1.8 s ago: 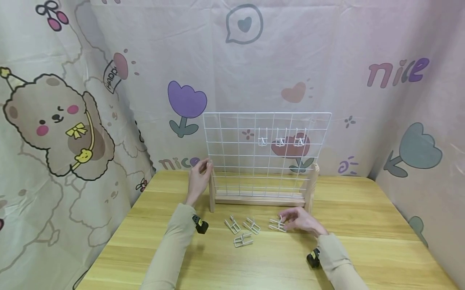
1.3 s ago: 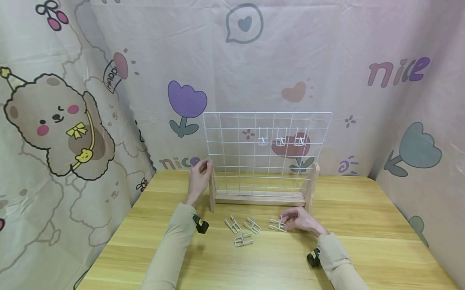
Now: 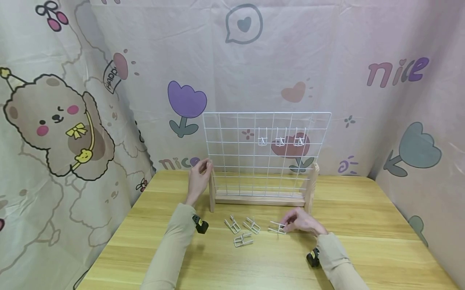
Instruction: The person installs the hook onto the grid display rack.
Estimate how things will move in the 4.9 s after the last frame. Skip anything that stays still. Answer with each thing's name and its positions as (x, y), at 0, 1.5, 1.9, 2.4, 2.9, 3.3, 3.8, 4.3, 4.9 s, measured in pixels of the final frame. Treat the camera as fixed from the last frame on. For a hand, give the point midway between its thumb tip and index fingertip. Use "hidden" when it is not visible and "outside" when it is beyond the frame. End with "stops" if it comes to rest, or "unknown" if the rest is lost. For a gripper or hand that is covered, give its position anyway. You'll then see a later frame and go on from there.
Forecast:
white metal hook: (278, 229) (264, 208) (256, 202) (249, 188) (247, 169) (245, 156) (242, 145) (237, 137) (232, 132)
right hand: (280, 232) (264, 213) (257, 208) (249, 196) (246, 179) (244, 165) (239, 153) (233, 145) (228, 140)

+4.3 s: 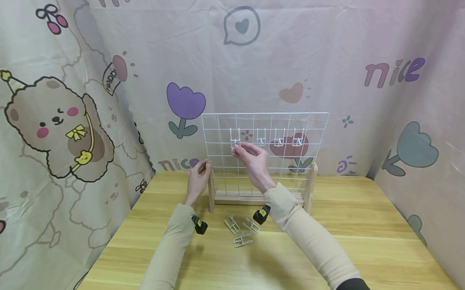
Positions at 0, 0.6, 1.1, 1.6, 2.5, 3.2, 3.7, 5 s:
right hand: (232, 146) (227, 140) (225, 140) (224, 142) (224, 145) (231, 161) (242, 194) (248, 226)

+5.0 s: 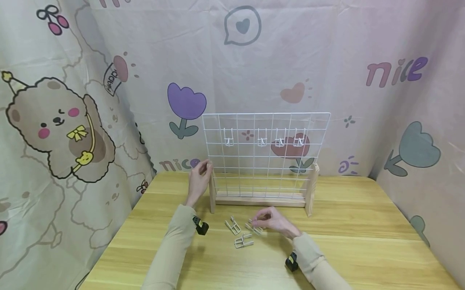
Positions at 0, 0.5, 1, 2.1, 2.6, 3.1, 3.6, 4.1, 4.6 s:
white metal hook: (254, 228) (271, 233) (274, 233) (273, 235) (273, 235) (273, 234) (273, 234) (274, 224) (279, 209)
right hand: (249, 227) (267, 235) (272, 235) (271, 239) (271, 239) (271, 238) (271, 237) (271, 230) (276, 214)

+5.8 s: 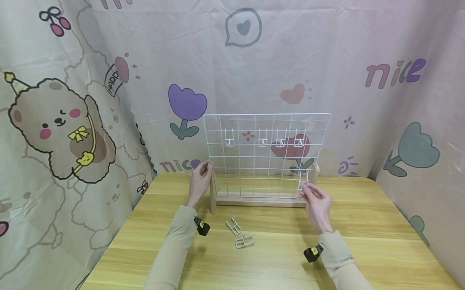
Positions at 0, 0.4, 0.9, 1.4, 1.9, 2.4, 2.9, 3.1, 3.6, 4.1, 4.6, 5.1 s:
right hand: (301, 185) (304, 180) (304, 178) (304, 177) (304, 176) (303, 180) (302, 183) (302, 184) (302, 189) (286, 199) (261, 219) (248, 234)

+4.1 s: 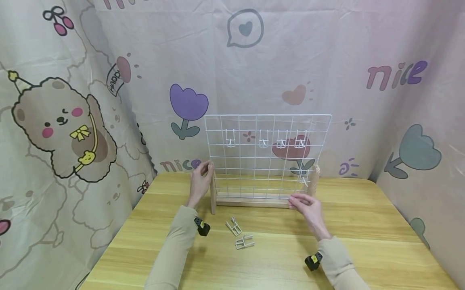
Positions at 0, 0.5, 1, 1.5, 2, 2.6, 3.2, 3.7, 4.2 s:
white metal hook: (245, 242) (245, 242) (245, 242) (245, 242) (244, 243) (260, 236) (267, 236) stops
right hand: (286, 200) (261, 220) (248, 235) (240, 240) (238, 240) (255, 229) (264, 233) (265, 236) (265, 238)

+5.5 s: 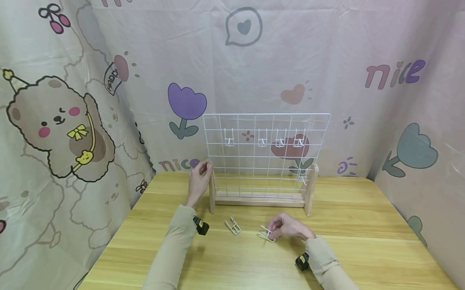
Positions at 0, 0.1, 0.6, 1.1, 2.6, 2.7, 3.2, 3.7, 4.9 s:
white metal hook: (267, 234) (267, 234) (267, 233) (268, 227) (273, 195) (274, 194) (277, 188) (277, 181) (277, 175)
right hand: (266, 239) (266, 239) (266, 238) (267, 233) (272, 200) (272, 198) (274, 192) (274, 186) (274, 179)

